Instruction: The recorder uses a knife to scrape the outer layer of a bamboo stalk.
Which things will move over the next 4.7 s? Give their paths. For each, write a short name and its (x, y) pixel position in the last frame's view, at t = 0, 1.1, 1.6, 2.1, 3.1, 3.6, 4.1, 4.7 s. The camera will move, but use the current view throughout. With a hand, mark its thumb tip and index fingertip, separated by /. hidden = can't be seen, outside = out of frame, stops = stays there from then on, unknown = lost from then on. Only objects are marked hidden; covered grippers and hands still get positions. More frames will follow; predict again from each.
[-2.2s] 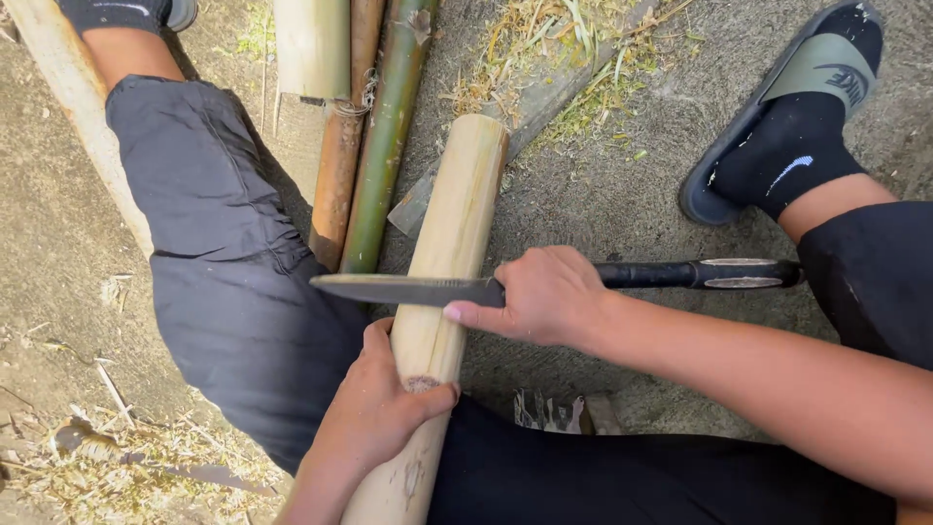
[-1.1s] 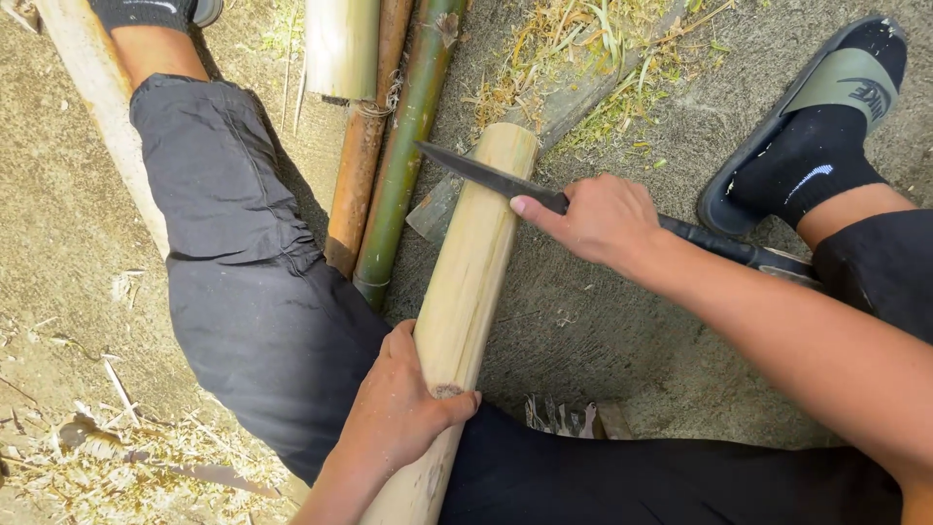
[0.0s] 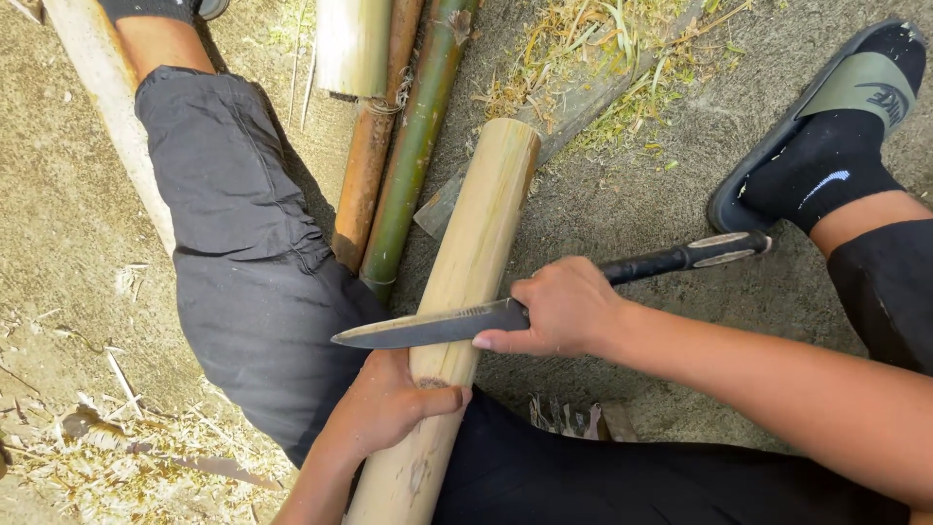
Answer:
long knife with black handle: (522, 311) (564, 231) (577, 186) (543, 263) (557, 244) (557, 241) (574, 199) (593, 121)
pale scraped bamboo stalk: (450, 321) (467, 317) (453, 320) (453, 325) (465, 313) (465, 313) (465, 313) (474, 320)
left hand: (464, 397)/(435, 326) (483, 369)/(420, 274) (488, 296)/(462, 244) (505, 299)/(461, 241) (525, 174)/(501, 189) (520, 167)/(494, 188) (544, 135)/(513, 147) (528, 293)/(467, 221)
right hand: (488, 325)/(552, 306) (524, 233)/(574, 262) (540, 183)/(590, 226) (497, 277)/(556, 286) (506, 255)/(568, 270) (503, 249)/(568, 269) (522, 212)/(582, 228) (552, 131)/(607, 187)

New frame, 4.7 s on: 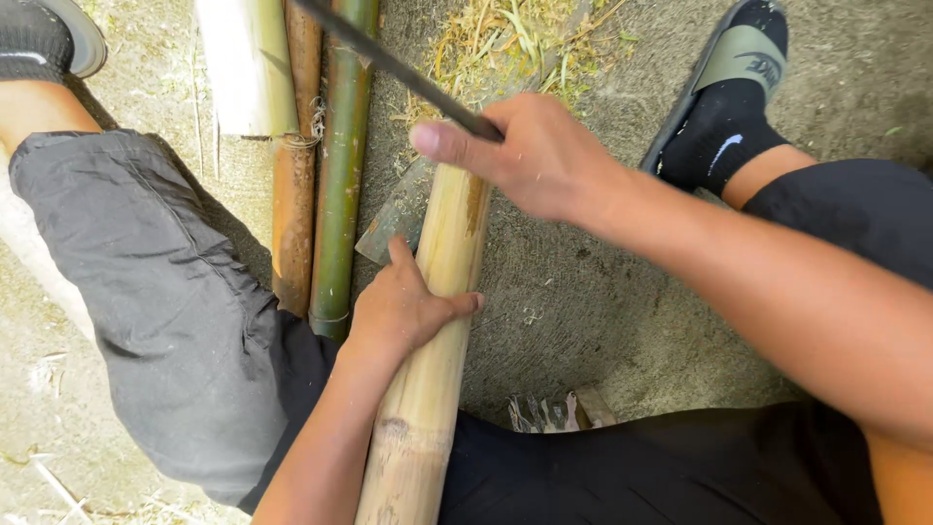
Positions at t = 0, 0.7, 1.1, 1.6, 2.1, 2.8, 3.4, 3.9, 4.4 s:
long knife with black handle: (474, 125) (598, 137) (547, 226) (525, 235) (547, 231) (551, 212) (553, 215) (553, 207) (554, 191)
pale scraped bamboo stalk: (430, 343) (422, 363) (422, 354) (431, 323) stops
left hand: (474, 303)/(397, 245) (454, 292)/(407, 266) (453, 300)/(402, 290) (464, 254)/(434, 226) (457, 259)/(437, 261) (414, 173)/(396, 195) (427, 163)/(410, 143) (424, 153)/(409, 141) (425, 134)/(412, 127)
right hand: (429, 149)/(513, 184) (531, 197)/(639, 176) (500, 257)/(567, 239) (484, 266)/(551, 243) (525, 271)/(549, 238) (525, 263)/(576, 225) (521, 257)/(578, 231) (519, 250)/(574, 222) (517, 233)/(574, 212)

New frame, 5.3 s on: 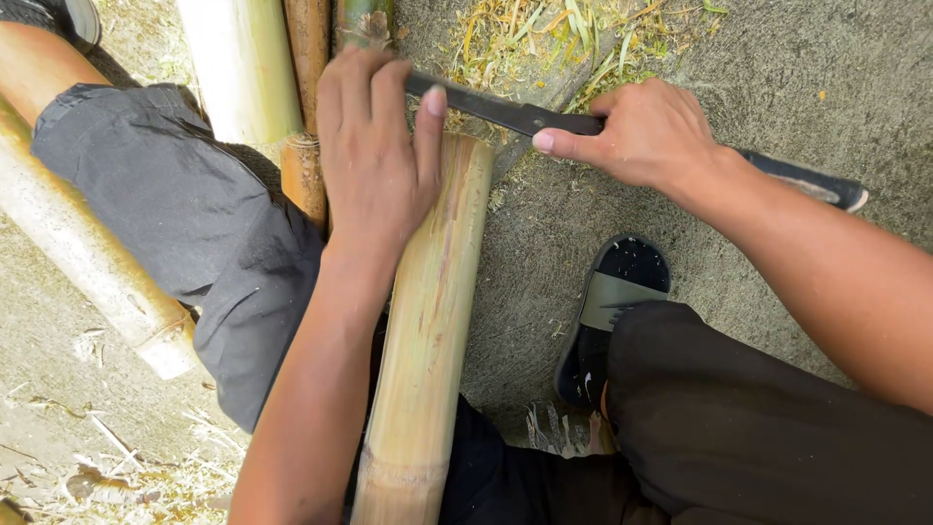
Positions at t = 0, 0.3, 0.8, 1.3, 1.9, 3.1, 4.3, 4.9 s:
long knife with black handle: (590, 125) (615, 159) (604, 238) (580, 290) (566, 329) (570, 255) (566, 309) (566, 286)
left hand: (440, 102)/(403, 75) (488, 314)/(401, 225) (478, 331)/(416, 251) (410, 353)/(366, 336) (432, 283)/(403, 315) (425, 203)/(401, 236) (412, 260)/(389, 296) (411, 233)/(387, 266)
right hand: (541, 156)/(606, 148) (578, 180)/(629, 190) (573, 272)/(630, 257) (544, 328)/(609, 297) (537, 365)/(600, 325) (532, 297)/(604, 261) (534, 352)/(603, 313) (530, 329)/(601, 292)

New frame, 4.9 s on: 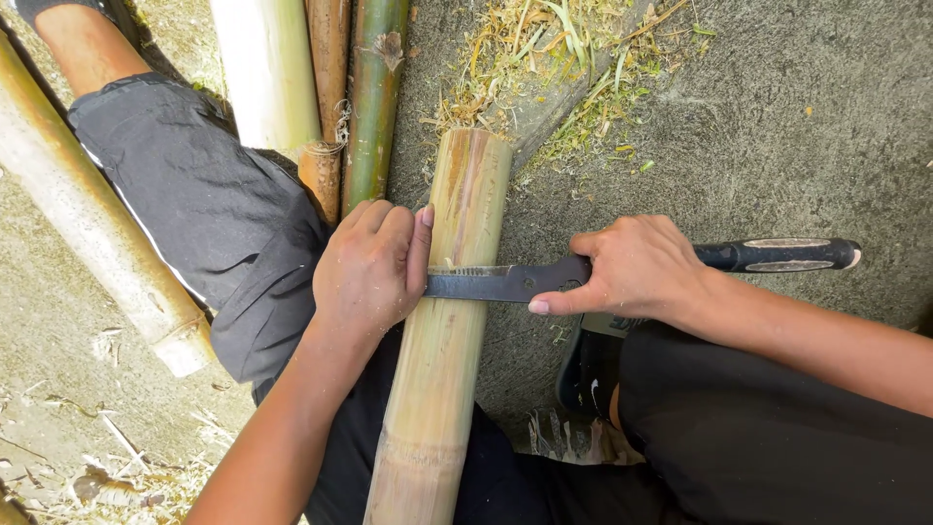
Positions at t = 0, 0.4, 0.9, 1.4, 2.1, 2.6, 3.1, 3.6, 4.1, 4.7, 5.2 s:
long knife with black handle: (577, 271) (579, 255) (585, 202) (592, 294) (633, 196) outside outside outside outside outside outside
pale scraped bamboo stalk: (442, 330) (442, 330) (442, 330) (442, 330) (509, 349) (461, 309) (446, 280) (438, 282) (452, 281) (451, 272) (441, 268)
weathered gray wooden plank: (542, 108) (542, 108) (542, 108) (542, 108) (542, 108) (564, 66) (571, 37) (616, 33) (620, 14) (627, 8) (697, 38)
left hand: (429, 214)/(404, 246) (431, 195)/(406, 226) (438, 137)/(415, 167) (472, 252)/(432, 261) (519, 396)/(481, 330) (470, 385)/(439, 310) (456, 370)/(428, 296) (444, 373)/(422, 300) (456, 372)/(433, 292) (455, 372)/(431, 289) (444, 366)/(424, 290)
right hand: (539, 315)/(607, 282) (539, 298)/(612, 269) (543, 242)/(611, 218) (558, 327)/(616, 291) (595, 256)/(633, 188) outside outside outside outside outside outside

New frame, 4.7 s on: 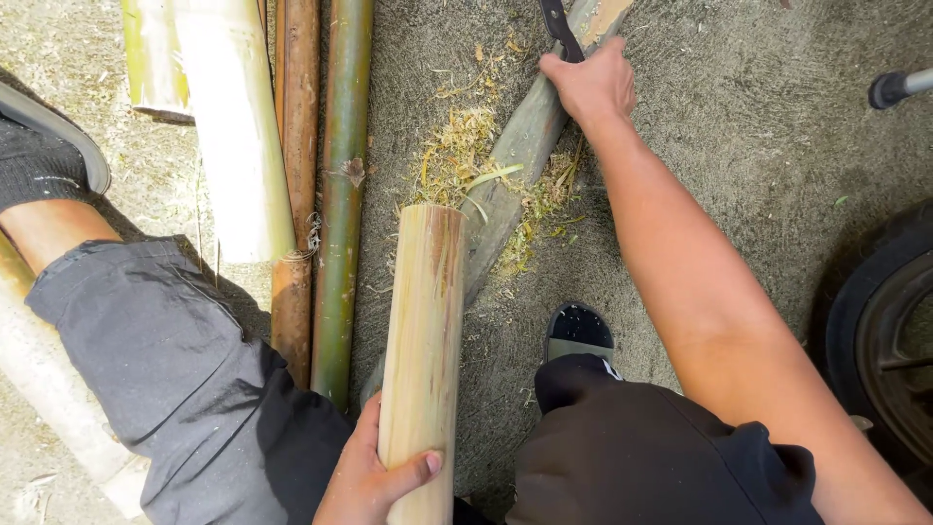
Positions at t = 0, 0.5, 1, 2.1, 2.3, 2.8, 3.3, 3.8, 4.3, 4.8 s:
long knife with black handle: (573, 52) (617, 102) (681, 123) (611, 311) (596, 360) (586, 421) (580, 406) (583, 356) (583, 374) (580, 444)
pale scraped bamboo stalk: (423, 365) (415, 363) (425, 362) (481, 460) (479, 473) (488, 507) stops
weathered gray wooden plank: (520, 152) (552, 165) (605, 192) (601, 305) stops
left hand: (436, 455)/(411, 385) (426, 453)/(405, 387) (438, 450)/(414, 391) (491, 499)/(471, 441) (486, 519)/(471, 464) (484, 415)/(464, 416) (493, 362)/(472, 378) (502, 317)/(481, 329) (516, 325)/(493, 327) (542, 407)/(518, 413)
right hand: (549, 61)/(606, 51) (592, 97)/(633, 110) (656, 131)/(690, 147) (579, 338)/(602, 317) (567, 384)/(608, 377) (546, 433)/(595, 406) (544, 431)/(587, 405) (549, 379)/(590, 358) (551, 388)/(588, 380) (550, 469)/(585, 443)

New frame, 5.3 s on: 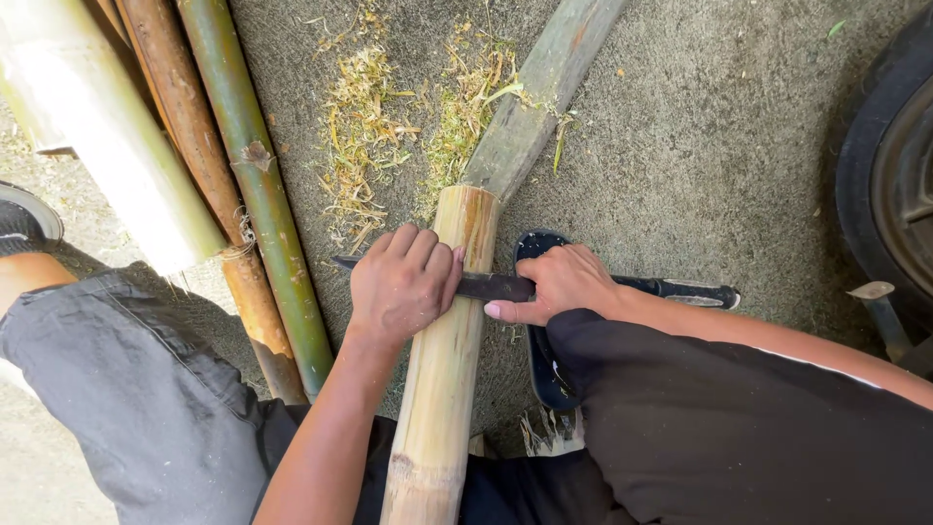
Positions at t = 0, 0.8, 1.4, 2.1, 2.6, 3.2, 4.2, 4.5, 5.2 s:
long knife with black handle: (522, 289) (521, 278) (519, 267) (516, 264) (509, 230) (525, 192) (513, 312) (516, 313) (506, 311)
pale scraped bamboo stalk: (442, 360) (442, 360) (442, 360) (442, 360) (442, 360) (442, 360) (449, 409) (441, 407) (431, 405)
left hand: (459, 250)/(436, 269) (452, 238)/(430, 259) (447, 225)/(426, 248) (448, 221)/(429, 244) (438, 191)/(420, 214) (438, 225)/(408, 231) (491, 371)/(435, 320) (482, 370)/(414, 339) (443, 321)/(426, 322)
right hand: (492, 315)/(544, 298) (485, 303)/(545, 289) (481, 292)/(538, 281) (481, 287)/(539, 275) (475, 254)/(533, 240) (493, 209)/(541, 215) (483, 344)/(534, 319) (482, 347)/(541, 318) (475, 340)/(538, 313)

